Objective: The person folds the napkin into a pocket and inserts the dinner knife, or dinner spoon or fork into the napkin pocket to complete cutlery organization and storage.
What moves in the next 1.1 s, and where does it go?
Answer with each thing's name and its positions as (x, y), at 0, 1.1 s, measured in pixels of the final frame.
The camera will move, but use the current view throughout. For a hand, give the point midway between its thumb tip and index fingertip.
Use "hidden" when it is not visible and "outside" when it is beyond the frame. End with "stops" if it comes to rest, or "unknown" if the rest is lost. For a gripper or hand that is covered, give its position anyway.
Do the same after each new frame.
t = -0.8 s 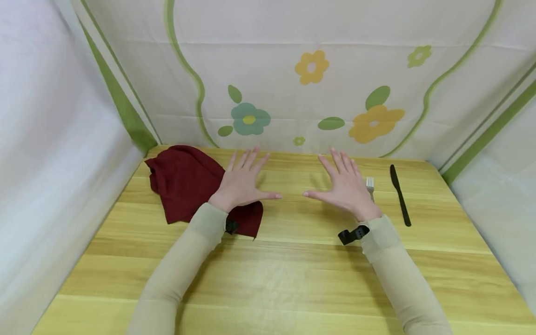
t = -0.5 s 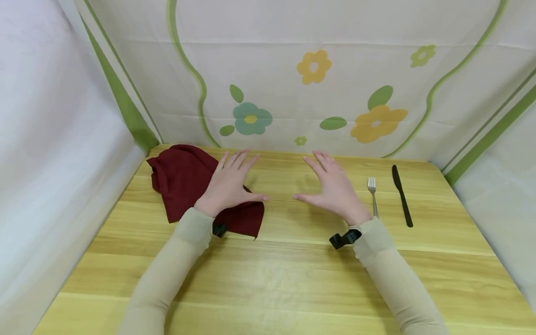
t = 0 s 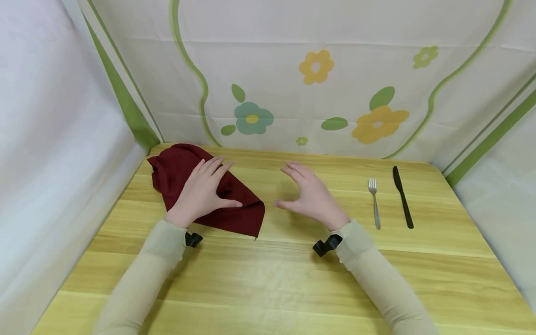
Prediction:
dark red cloth napkin: (188, 179) (206, 190)
left hand: (235, 184) (193, 203)
right hand: (278, 186) (258, 205)

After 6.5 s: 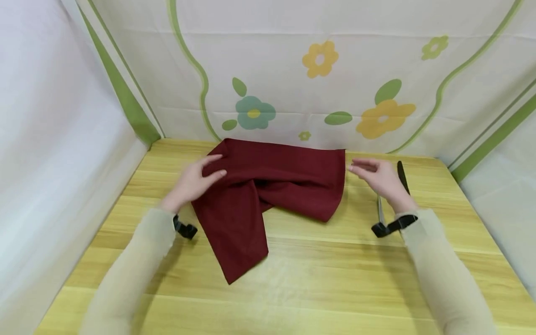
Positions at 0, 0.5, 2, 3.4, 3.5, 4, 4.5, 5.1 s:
dark red cloth napkin: (258, 186) (258, 186) (279, 214) (285, 241) stops
left hand: (222, 163) (247, 236) (243, 218) (254, 216) (259, 208) (233, 168) (251, 197) (251, 245)
right hand: (353, 163) (345, 203) (364, 216) (334, 204) (330, 203) (326, 192) (325, 199) unknown

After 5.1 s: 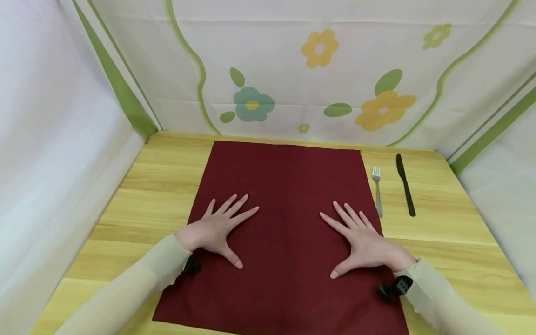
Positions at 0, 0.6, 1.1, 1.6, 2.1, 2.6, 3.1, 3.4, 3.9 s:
left hand: (249, 238) (256, 197) (256, 192) (233, 149) (221, 142) (218, 139) (222, 148) (222, 142) (213, 134)

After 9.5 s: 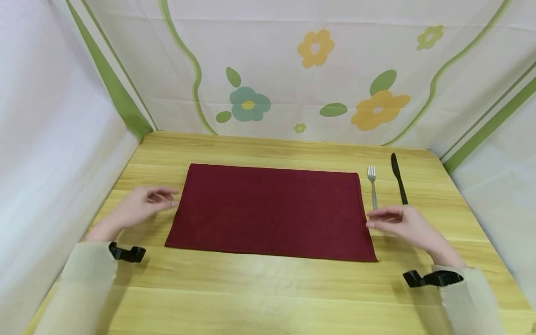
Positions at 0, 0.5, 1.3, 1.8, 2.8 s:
dark red cloth napkin: (273, 210) (273, 212) (274, 207) (273, 200) (273, 192)
left hand: (176, 200) (188, 163) (190, 160) (187, 152) (192, 146)
right hand: (371, 222) (365, 179) (358, 169) (361, 168) (360, 150)

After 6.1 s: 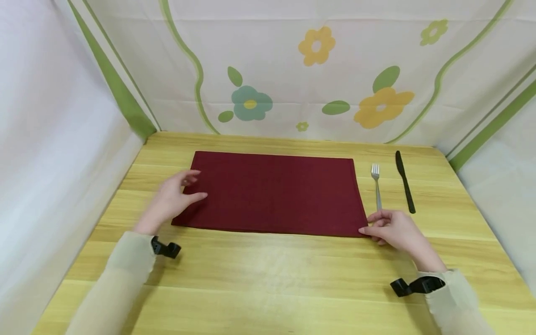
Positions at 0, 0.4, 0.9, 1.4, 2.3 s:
left hand: (201, 183) (266, 168) (321, 166) (351, 163) (354, 160)

